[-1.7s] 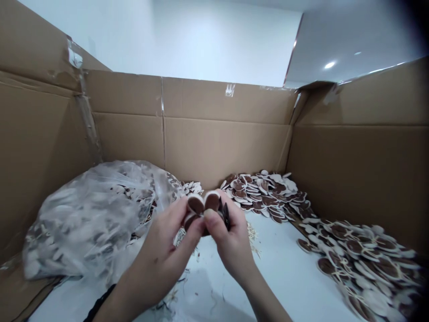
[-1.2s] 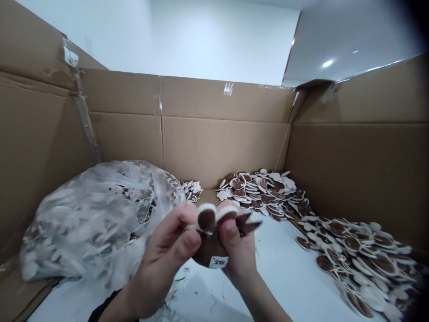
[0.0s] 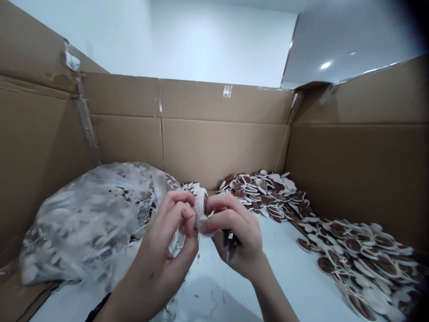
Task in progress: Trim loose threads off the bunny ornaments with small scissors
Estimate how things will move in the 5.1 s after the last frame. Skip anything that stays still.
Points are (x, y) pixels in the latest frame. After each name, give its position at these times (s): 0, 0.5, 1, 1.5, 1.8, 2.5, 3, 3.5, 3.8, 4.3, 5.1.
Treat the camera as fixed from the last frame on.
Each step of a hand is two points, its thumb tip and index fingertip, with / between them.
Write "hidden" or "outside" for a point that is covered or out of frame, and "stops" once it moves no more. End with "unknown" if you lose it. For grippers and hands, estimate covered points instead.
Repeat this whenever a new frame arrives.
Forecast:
brown and white bunny ornament: (202, 207) (205, 206) (194, 207) (191, 225) (192, 231) (218, 233) (204, 233) (198, 229) (201, 236) (204, 240) (221, 238)
small black thread snips: (231, 243) (235, 234) (230, 229) (220, 220) (213, 211) (242, 205) (229, 211) (220, 212) (222, 212) (230, 210) (254, 209)
small white fabric label: hidden hidden hidden hidden (204, 243) (234, 250) (217, 249) (207, 244) (209, 251) (214, 258) (240, 258)
left hand: (191, 225)/(189, 239) (191, 224)/(198, 222) (183, 208)/(181, 225) (177, 204)/(182, 219) (180, 209)/(191, 218) (173, 203)/(162, 236) (169, 221)/(169, 231) (185, 226)/(193, 221) (193, 223)/(197, 229) (190, 217)/(189, 236) (161, 216)/(167, 220)
right hand: (209, 222)/(203, 237) (211, 220)/(208, 229) (209, 222)/(205, 226) (194, 207)/(197, 214) (188, 205)/(198, 220) (215, 205)/(213, 219) (202, 201)/(196, 196) (197, 198)/(190, 199) (199, 201)/(191, 202) (203, 204)/(195, 202) (224, 201)/(219, 199)

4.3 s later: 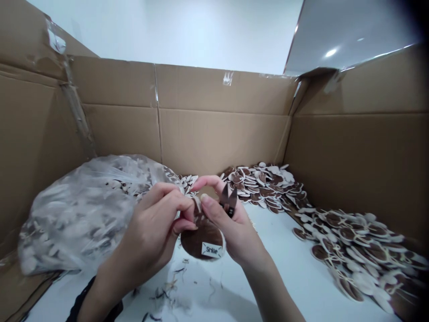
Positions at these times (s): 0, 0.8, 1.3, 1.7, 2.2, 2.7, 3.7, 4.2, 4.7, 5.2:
brown and white bunny ornament: (202, 233) (219, 230) (203, 230) (189, 211) (187, 212) (188, 221) (191, 221) (193, 221) stops
small black thread snips: (229, 201) (254, 200) (231, 200) (222, 205) (220, 211) (225, 212) (218, 212) (219, 220) (220, 224) (219, 226)
small white fabric label: (212, 250) (239, 251) (217, 248) (199, 229) (203, 232) (207, 236) hidden hidden hidden hidden
left hand: (187, 210)/(186, 228) (155, 209)/(162, 212) unknown
right hand: (201, 196)/(192, 194) (223, 192)/(217, 190) (202, 198)/(202, 194) (189, 198)/(193, 196) (193, 202)/(199, 217) (194, 206)/(192, 221) (194, 209)/(192, 224) (197, 225)/(205, 232) stops

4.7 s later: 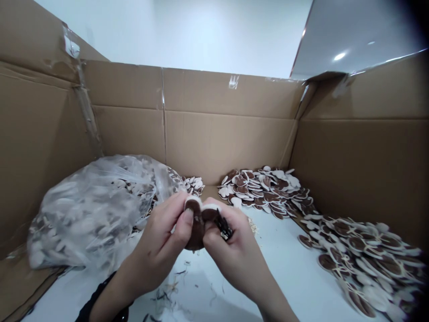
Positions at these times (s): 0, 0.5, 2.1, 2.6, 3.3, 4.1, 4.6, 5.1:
brown and white bunny ornament: (198, 224) (198, 224) (164, 192) (181, 202) (188, 198) (193, 203) (200, 193) (162, 164)
small black thread snips: (224, 226) (223, 229) (198, 251) (204, 225) (213, 220) (236, 233) (244, 208) (223, 194)
small white fabric label: hidden hidden (178, 201) hidden hidden hidden (218, 206) hidden
left hand: (189, 206)/(188, 231) (191, 206)/(188, 230) (147, 177)/(160, 180) (172, 187)/(188, 201) (193, 206)/(210, 199) (187, 208)/(198, 215) (195, 193)/(188, 211) (168, 171)/(169, 187)
right hand: (201, 232)/(213, 238) (201, 230)/(210, 236) (164, 255)/(178, 243) (196, 209)/(195, 224) (200, 208)/(207, 223) (204, 211)/(222, 235) (225, 187)/(224, 216) (208, 184)/(211, 195)

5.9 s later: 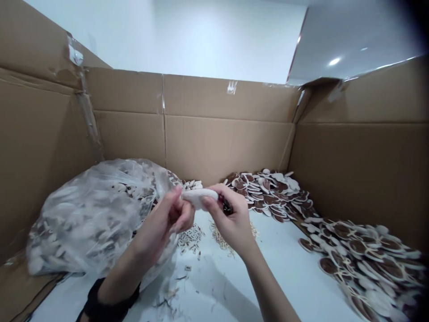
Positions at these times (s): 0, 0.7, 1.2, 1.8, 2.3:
brown and white bunny ornament: (199, 197) (204, 215) (206, 223) (217, 248) (199, 245)
small black thread snips: (226, 206) (226, 220) (229, 219) (255, 235) (228, 233)
left hand: (184, 187)/(174, 231) (189, 205)/(195, 204) (190, 205)/(198, 205) (134, 174)/(135, 187) (183, 218)/(187, 211)
right hand: (202, 198)/(199, 202) (207, 206)/(208, 222) (205, 200)/(221, 225) (221, 204)/(231, 241) (199, 214)/(221, 242)

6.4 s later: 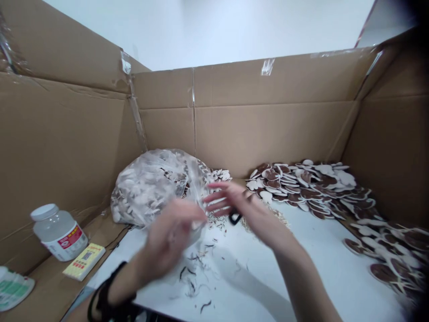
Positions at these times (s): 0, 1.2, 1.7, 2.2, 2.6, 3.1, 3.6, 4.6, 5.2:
small black thread snips: (240, 209) hidden (257, 188) (251, 185) (253, 183) (255, 184) (250, 186) (277, 198) (254, 195)
brown and white bunny ornament: hidden (233, 171) (235, 172) (241, 172) (236, 172) (240, 174) (230, 180) (215, 185) (226, 183)
cream string bow: hidden (233, 170) (235, 172) hidden hidden hidden hidden (260, 193) hidden
right hand: (225, 191)/(202, 195) (250, 172)/(236, 185) (246, 170)/(240, 188) (224, 179)/(247, 182) (234, 169)/(247, 181) (241, 170)/(241, 183) (234, 173)/(241, 192) (265, 179)/(259, 208) (272, 179)/(275, 182)

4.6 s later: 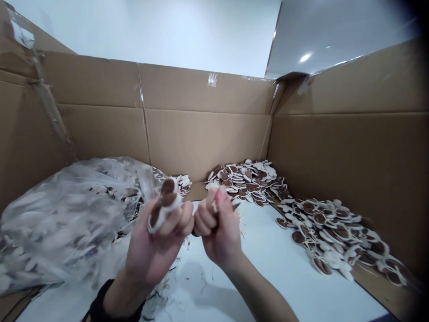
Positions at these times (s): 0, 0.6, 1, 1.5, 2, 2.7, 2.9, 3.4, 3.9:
small black thread snips: (231, 207) (209, 207) (197, 206) (183, 206) (185, 201) (185, 203) (193, 208) (184, 216) (186, 213)
brown and white bunny ornament: (165, 204) (180, 197) (173, 198) (169, 197) (172, 198) (172, 198) (172, 200) (171, 203) (168, 201)
left hand: (173, 193)/(170, 216) (189, 201)/(183, 197) (172, 177)/(181, 203) (156, 178)/(177, 192) (165, 181)/(180, 193) (162, 184)/(179, 196) (167, 187)/(180, 192) (163, 186)/(180, 193) (162, 185)/(173, 204)
right hand: (218, 188)/(216, 221) (226, 181)/(228, 184) (227, 171)/(221, 166) (180, 208)/(175, 205) (184, 206)/(179, 197) (187, 209)/(177, 192) (187, 206)/(184, 195) (183, 196)/(189, 200) (184, 212)/(179, 197)

